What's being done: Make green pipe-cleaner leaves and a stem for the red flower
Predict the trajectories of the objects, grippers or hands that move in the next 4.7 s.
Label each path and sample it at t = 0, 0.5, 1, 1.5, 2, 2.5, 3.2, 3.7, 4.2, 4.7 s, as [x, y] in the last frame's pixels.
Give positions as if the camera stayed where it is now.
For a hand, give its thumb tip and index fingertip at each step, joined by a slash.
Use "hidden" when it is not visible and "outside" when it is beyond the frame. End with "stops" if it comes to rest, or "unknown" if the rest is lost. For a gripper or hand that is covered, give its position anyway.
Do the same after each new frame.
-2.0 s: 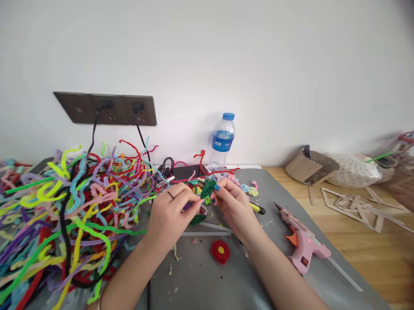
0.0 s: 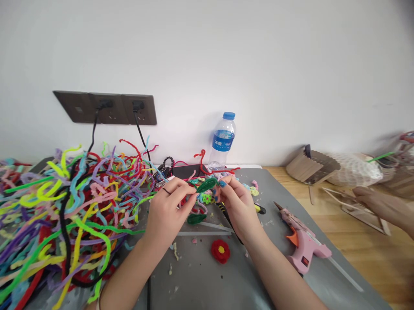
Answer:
pink hot glue gun: [304, 240] [304, 240] [305, 241] [341, 230] [282, 235] [271, 230] [270, 229] [271, 230] [271, 231] [271, 233]
left hand: [193, 190]/[196, 195] [189, 191]/[193, 196] [191, 193]/[194, 201] [190, 193]/[193, 198] [191, 194]/[194, 199] [194, 196]/[195, 203] stops
right hand: [219, 179]/[220, 190] [254, 172]/[252, 188] [288, 240]/[311, 280] [317, 246]/[308, 249] [275, 252]/[251, 252] [259, 243]/[237, 246] [258, 241]/[239, 250] [258, 242]/[241, 254] [256, 245]/[240, 257] [256, 245]/[238, 255]

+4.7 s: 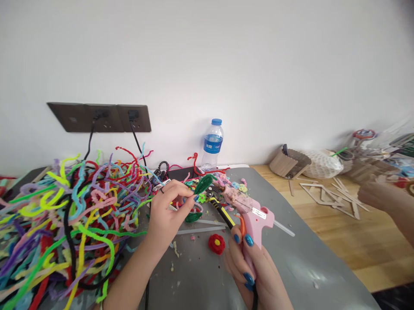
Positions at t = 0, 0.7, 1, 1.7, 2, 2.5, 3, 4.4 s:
green pipe-cleaner leaf: [203, 183] [201, 181] [202, 183] [199, 184] [199, 186] [204, 193] [205, 194] [203, 189]
pink hot glue gun: [252, 214] [292, 212] [292, 222] [282, 219] stops
right hand: [244, 229]/[231, 241] [279, 222]/[263, 222] [282, 217]/[280, 218] [280, 242]/[277, 265] [229, 172]/[227, 181] [213, 183]/[210, 188] [216, 186]/[215, 190] [214, 191]/[213, 187]

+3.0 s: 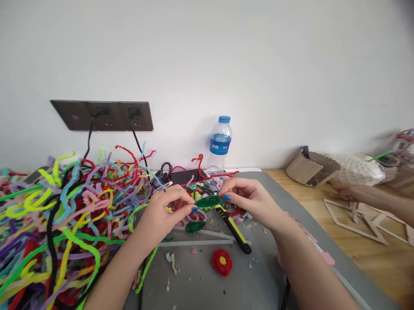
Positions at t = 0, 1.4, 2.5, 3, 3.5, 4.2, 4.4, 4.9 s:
green pipe-cleaner leaf: [208, 201] [206, 195] [207, 194] stops

